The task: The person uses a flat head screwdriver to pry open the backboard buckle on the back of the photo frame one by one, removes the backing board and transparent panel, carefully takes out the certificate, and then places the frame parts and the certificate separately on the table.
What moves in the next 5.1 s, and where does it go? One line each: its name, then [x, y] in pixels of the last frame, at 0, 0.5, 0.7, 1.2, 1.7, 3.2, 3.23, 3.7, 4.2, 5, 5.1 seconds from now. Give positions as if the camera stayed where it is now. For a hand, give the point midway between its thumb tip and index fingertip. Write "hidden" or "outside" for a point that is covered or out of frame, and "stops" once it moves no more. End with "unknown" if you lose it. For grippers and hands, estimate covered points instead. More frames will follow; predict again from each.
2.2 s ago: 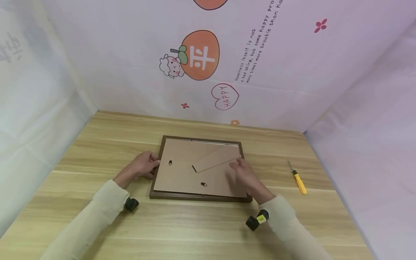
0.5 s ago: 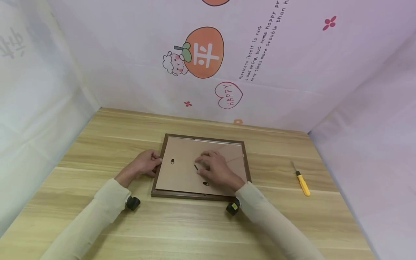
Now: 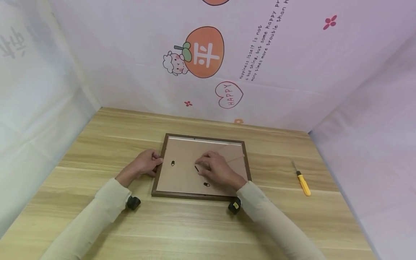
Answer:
right hand: [201, 168] [201, 167] [201, 167] [201, 166] [198, 167] [243, 152] [243, 152] [238, 159] [235, 159] [244, 152] [244, 152]

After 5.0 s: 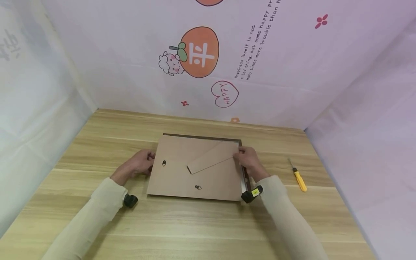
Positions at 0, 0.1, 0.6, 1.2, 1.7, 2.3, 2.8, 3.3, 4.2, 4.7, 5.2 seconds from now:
brown cardboard backing board: [196, 167] [196, 167] [200, 167] [210, 163] [223, 148] [253, 139] [266, 150] [265, 165] stops
dark wooden photo frame: [202, 166] [202, 166] [201, 167] [201, 166] [195, 170] [182, 177] stops
left hand: [162, 160] [162, 160] [163, 161] [162, 160] [156, 166] [142, 172] stops
right hand: [240, 151] [240, 150] [243, 150] [258, 147] [276, 143] [296, 153] [301, 172] [297, 186] [299, 189] [300, 187] [302, 191]

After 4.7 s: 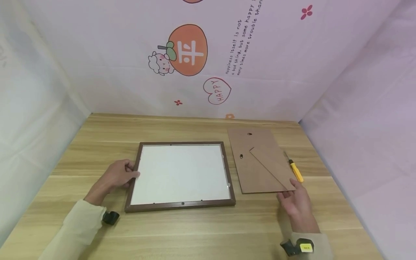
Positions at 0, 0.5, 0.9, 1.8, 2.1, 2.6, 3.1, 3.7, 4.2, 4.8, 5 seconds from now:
right hand: [295, 178] [296, 181] [279, 172] [222, 179] [220, 181] [220, 183] [218, 188] [214, 191] [207, 195] [211, 196] [217, 194]

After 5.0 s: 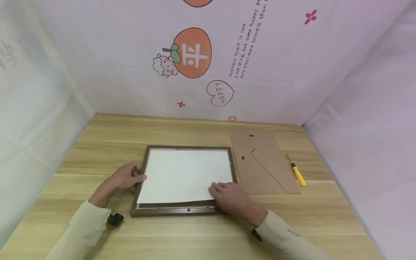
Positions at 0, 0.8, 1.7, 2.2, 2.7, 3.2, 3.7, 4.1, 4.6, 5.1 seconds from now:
dark wooden photo frame: [188, 179] [187, 180] [188, 179] [188, 180] [187, 187] [186, 195] stops
pink-bordered paper certificate: [187, 176] [188, 170] [193, 160] [207, 134] [207, 118] [194, 117] [192, 127] [193, 132] [194, 137] [194, 139]
left hand: [148, 176] [147, 177] [147, 175] [149, 176] [146, 182] [145, 189] stops
right hand: [218, 195] [233, 181] [236, 164] [253, 151] [250, 133] [235, 125] [229, 124] [228, 126] [228, 130] [230, 135]

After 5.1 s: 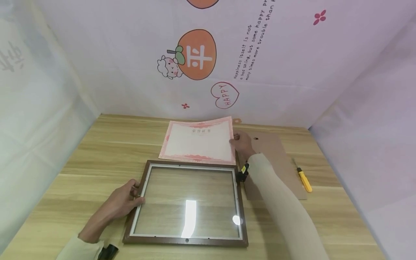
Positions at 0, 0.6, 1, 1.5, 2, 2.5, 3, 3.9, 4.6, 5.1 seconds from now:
clear plastic panel: [188, 201] [188, 201] [188, 201] [188, 201] [188, 201] [188, 201] [188, 201] [188, 201] [194, 209] [191, 210]
left hand: [147, 194] [147, 194] [147, 193] [146, 193] [146, 194] [146, 194] [146, 195] [184, 220] [184, 224] [184, 227]
right hand: [235, 138] [236, 139] [234, 140] [235, 142] [236, 141] [240, 154] [239, 170] stops

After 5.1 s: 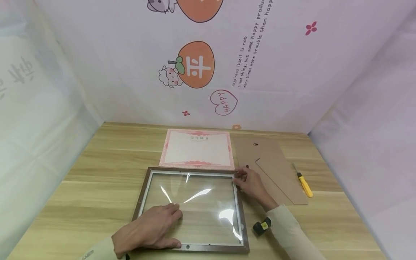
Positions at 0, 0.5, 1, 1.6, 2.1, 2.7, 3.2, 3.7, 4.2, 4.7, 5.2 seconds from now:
clear plastic panel: [189, 207] [189, 207] [189, 206] [189, 206] [189, 205] [189, 201] [189, 197] [192, 184] [193, 170] [177, 156] [123, 145]
left hand: [185, 231] [185, 228] [185, 224] [187, 233] [184, 235] [182, 220] [181, 210] [174, 196] [175, 175] [159, 156] [108, 133]

